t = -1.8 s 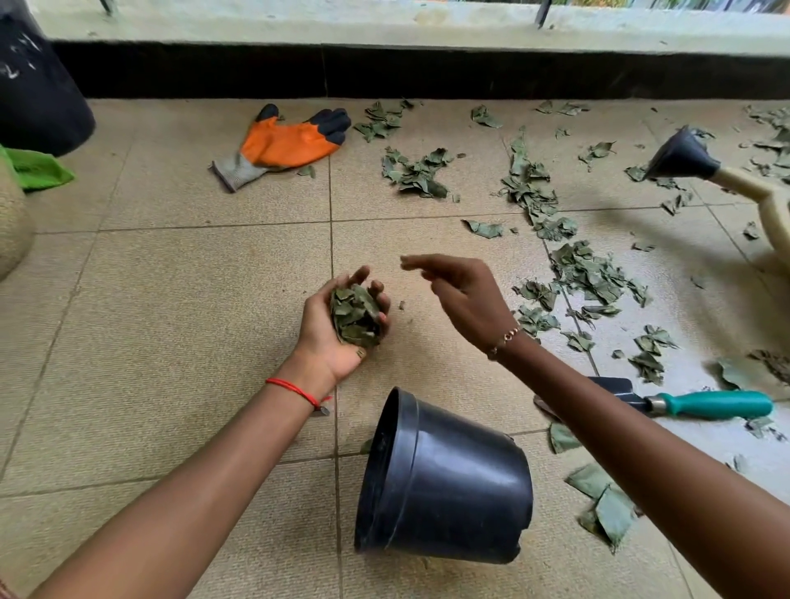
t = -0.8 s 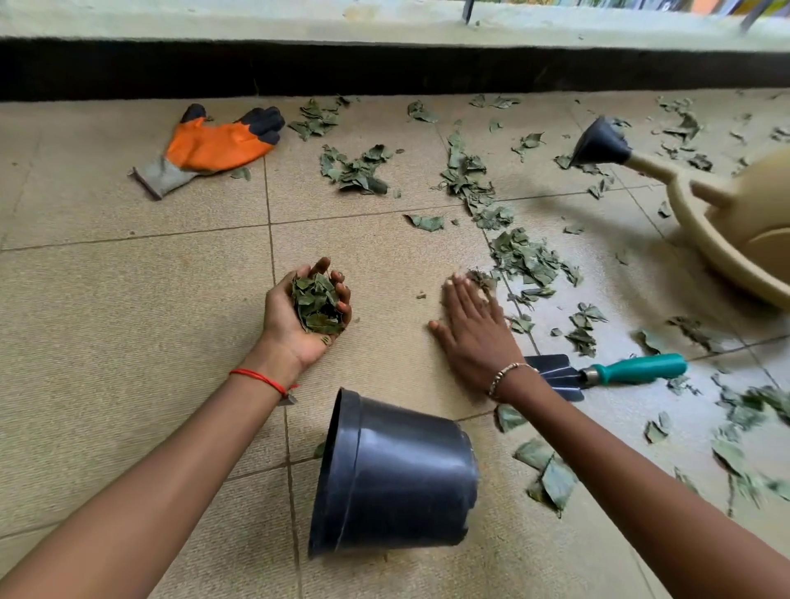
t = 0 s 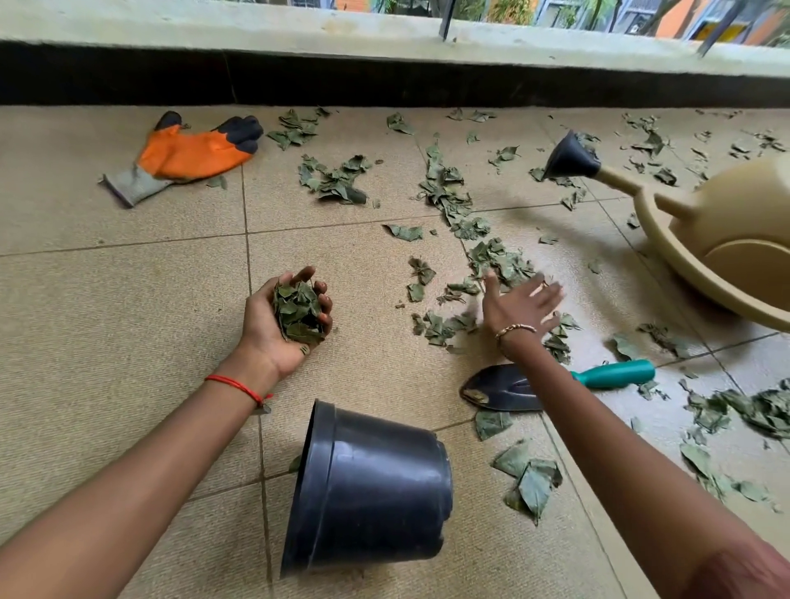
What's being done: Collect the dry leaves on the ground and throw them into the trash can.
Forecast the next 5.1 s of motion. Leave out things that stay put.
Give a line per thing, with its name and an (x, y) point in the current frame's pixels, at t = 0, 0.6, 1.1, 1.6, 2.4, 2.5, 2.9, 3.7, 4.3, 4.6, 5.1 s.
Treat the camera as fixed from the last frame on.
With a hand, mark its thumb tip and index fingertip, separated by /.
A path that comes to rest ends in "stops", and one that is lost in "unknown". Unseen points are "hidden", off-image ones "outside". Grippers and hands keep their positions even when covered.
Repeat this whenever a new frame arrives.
handful of dry green leaves: (299, 311) (330, 306) (334, 306) (341, 321) (313, 313) (312, 313) (314, 315) (308, 315) (323, 291) (322, 289) (330, 291)
few large dry leaves: (528, 477) (528, 477) (528, 477) (488, 423) (487, 460) (487, 460) (486, 457) (477, 380) (468, 304) hidden hidden
left hand: (298, 276)/(316, 270) (331, 271)/(349, 267) (334, 272)/(353, 267) (346, 285)/(363, 281) (313, 278)/(333, 273) (312, 278)/(331, 272) (312, 279)/(332, 276) (309, 280)/(330, 273) (324, 254)/(342, 246) (329, 254)/(356, 252) (329, 256)/(355, 252)
right hand: (488, 274)/(542, 274) (524, 323)/(564, 311) (473, 333)/(468, 320) (493, 460)/(477, 440) (477, 403)/(484, 376) (476, 405)/(482, 396) (491, 443)/(494, 439) (489, 474)/(479, 449) (463, 296)/(465, 269) (345, 261)/(319, 235) (357, 239)/(341, 200)

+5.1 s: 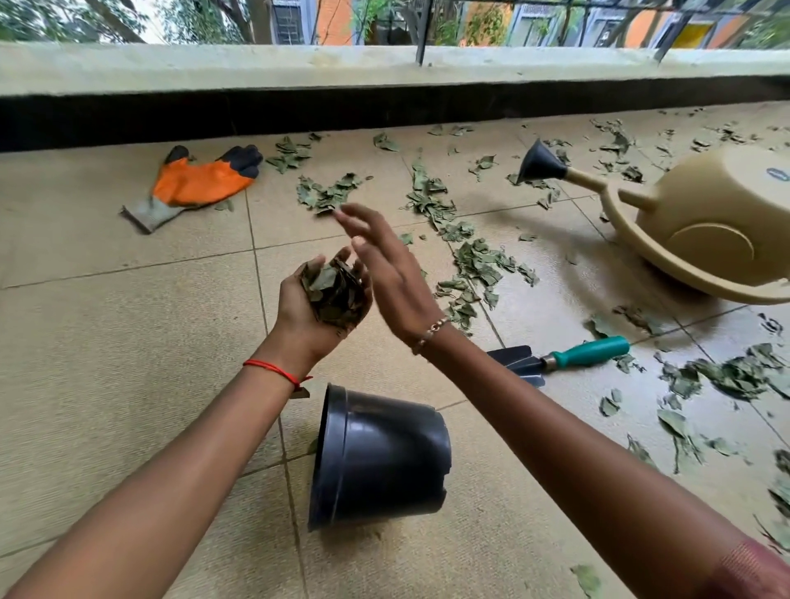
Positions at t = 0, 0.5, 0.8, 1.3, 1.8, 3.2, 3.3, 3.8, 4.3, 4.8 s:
handful of dry green leaves: (333, 291) (325, 305) (319, 302) (318, 301) (327, 302) (320, 306) (320, 305) (323, 305) (317, 306) (315, 311)
pile of dry leaf pieces: (483, 263) (483, 263) (483, 263) (483, 263) (483, 263) (473, 260) (473, 260) (435, 288) (429, 289) (421, 292)
left hand: (331, 261)/(353, 256) (330, 270)/(348, 264) (319, 272)/(340, 261) (315, 265)/(341, 258) (321, 267)/(347, 261) (323, 272)/(344, 270) (327, 273)/(345, 271) (329, 273)/(348, 271) (321, 273)/(342, 271) (318, 279)/(338, 275)
right hand: (355, 242)/(338, 211) (503, 458)/(498, 431) (503, 503)/(494, 468) (509, 469)/(495, 459) (458, 347)/(477, 322) (484, 260)/(499, 252) (481, 263)/(507, 252) (459, 241)/(473, 233) (449, 233)/(450, 232) (420, 246)/(430, 248)

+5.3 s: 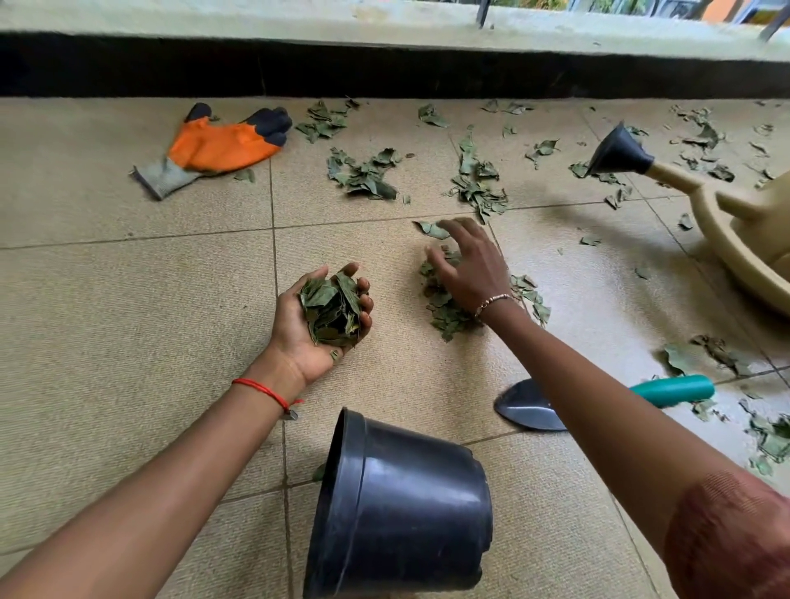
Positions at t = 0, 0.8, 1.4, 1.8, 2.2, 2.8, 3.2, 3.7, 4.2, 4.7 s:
handful of dry green leaves: (331, 308) (339, 310) (339, 314) (348, 315) (340, 328) (328, 324) (343, 305) (313, 302) (290, 303) (284, 307)
pile of dry leaf pieces: (447, 296) (441, 305) (434, 290) (428, 278) (344, 299) hidden hidden hidden hidden hidden
small bunch of leaf scraps: hidden hidden hidden hidden (468, 324) (468, 324) (441, 328) (399, 345) (383, 354) (406, 323)
left hand: (335, 268)/(361, 267) (343, 270)/(371, 268) (341, 271)/(369, 271) (350, 276)/(377, 273) (340, 273)/(376, 279) (335, 272)/(364, 268) (330, 271)/(356, 270) (299, 273)/(325, 264) (278, 272)/(299, 262) (273, 278)/(291, 267)
right hand: (426, 242)/(437, 221) (421, 297)/(439, 251) (410, 286)/(428, 290) (415, 235)/(418, 258) (324, 284)/(344, 298) (317, 297)/(317, 271) (478, 251)/(484, 244) (411, 289)/(439, 257) (352, 402)/(350, 295) (329, 353)/(333, 290)

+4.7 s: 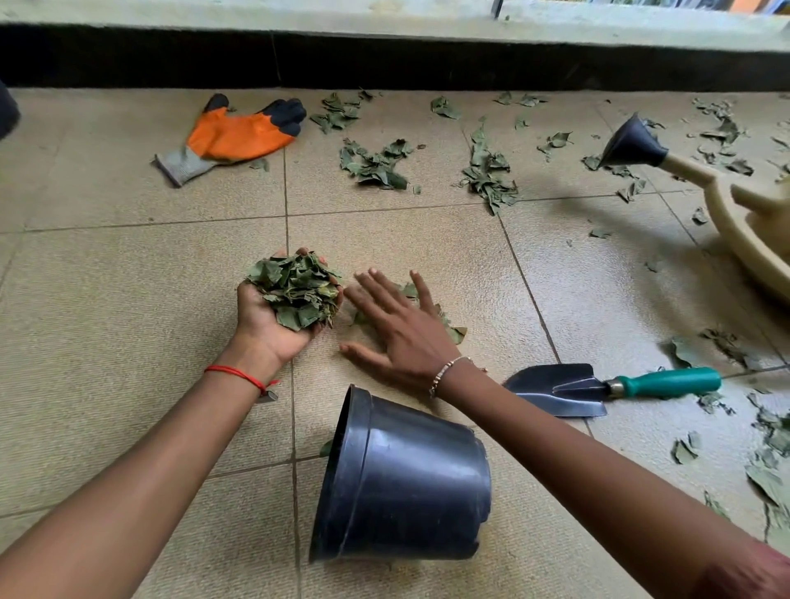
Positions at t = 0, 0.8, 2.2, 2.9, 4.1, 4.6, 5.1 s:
handful of dry green leaves: (296, 290) (307, 291) (303, 298) (313, 297) (315, 295) (310, 295) (304, 293)
small bunch of leaf scraps: (413, 309) (411, 302) hidden hidden (533, 328) (503, 328) (453, 292)
left hand: (286, 262)/(304, 251) (298, 264)/(319, 254) (297, 266)/(316, 259) (304, 268)/(324, 258) (306, 267)/(325, 257) (302, 269)/(321, 258) (296, 265)/(315, 254)
right hand: (338, 335)/(343, 276) (379, 346)/(428, 277) (422, 245)/(435, 269) (421, 281)/(427, 299) (506, 303)/(508, 308) (469, 335)/(475, 334) (417, 303)/(423, 308)

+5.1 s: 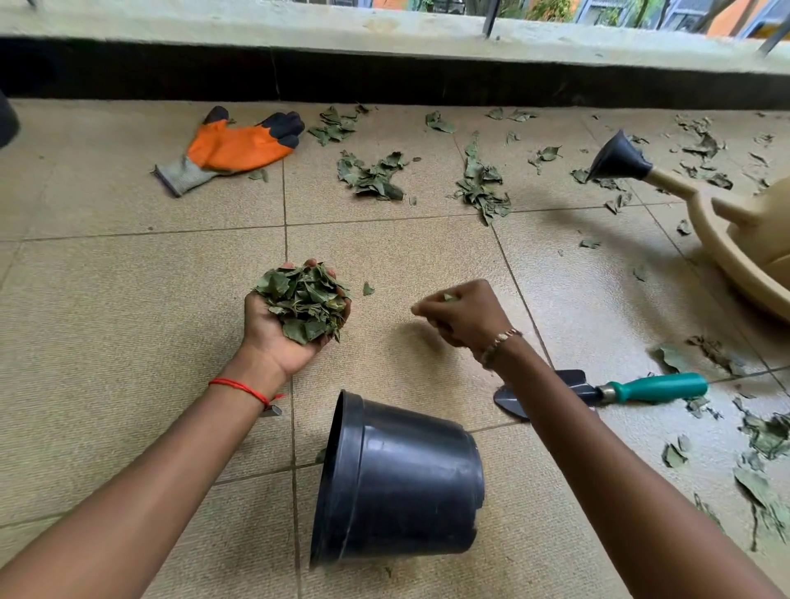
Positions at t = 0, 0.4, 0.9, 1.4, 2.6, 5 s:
handful of dry green leaves: (304, 301) (293, 303) (296, 304) (288, 290) hidden hidden
small bunch of leaf scraps: (449, 300) (400, 277) (391, 283) hidden hidden hidden
left hand: (296, 274)/(315, 263) (285, 273)/(301, 266) (289, 274)/(304, 267) (280, 263)/(300, 252) unknown
right hand: (414, 311)/(420, 316) (371, 285)/(377, 284) (361, 292)/(367, 284) (412, 258)/(412, 263) unknown

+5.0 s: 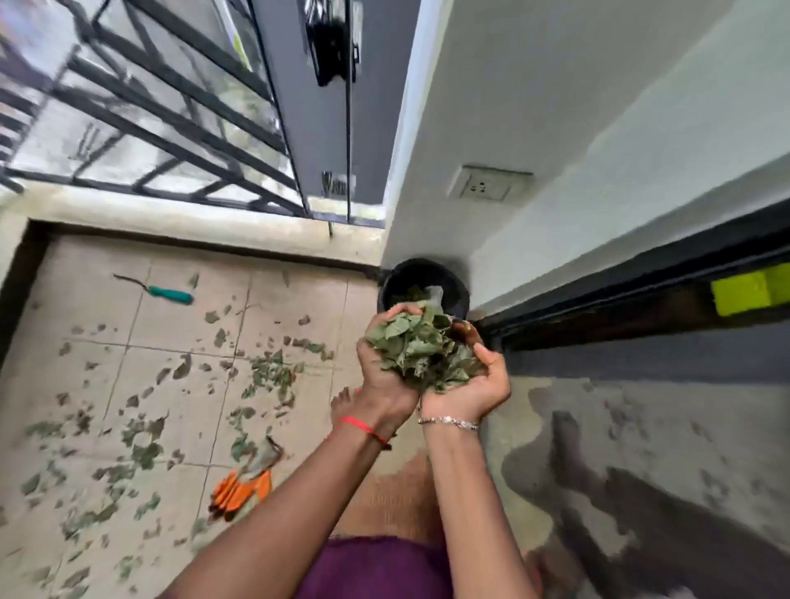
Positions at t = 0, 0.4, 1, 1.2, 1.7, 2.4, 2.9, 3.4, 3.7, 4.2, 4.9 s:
handful of dry green leaves: hidden (428, 302) (416, 296) (411, 294) hidden hidden hidden hidden hidden hidden hidden

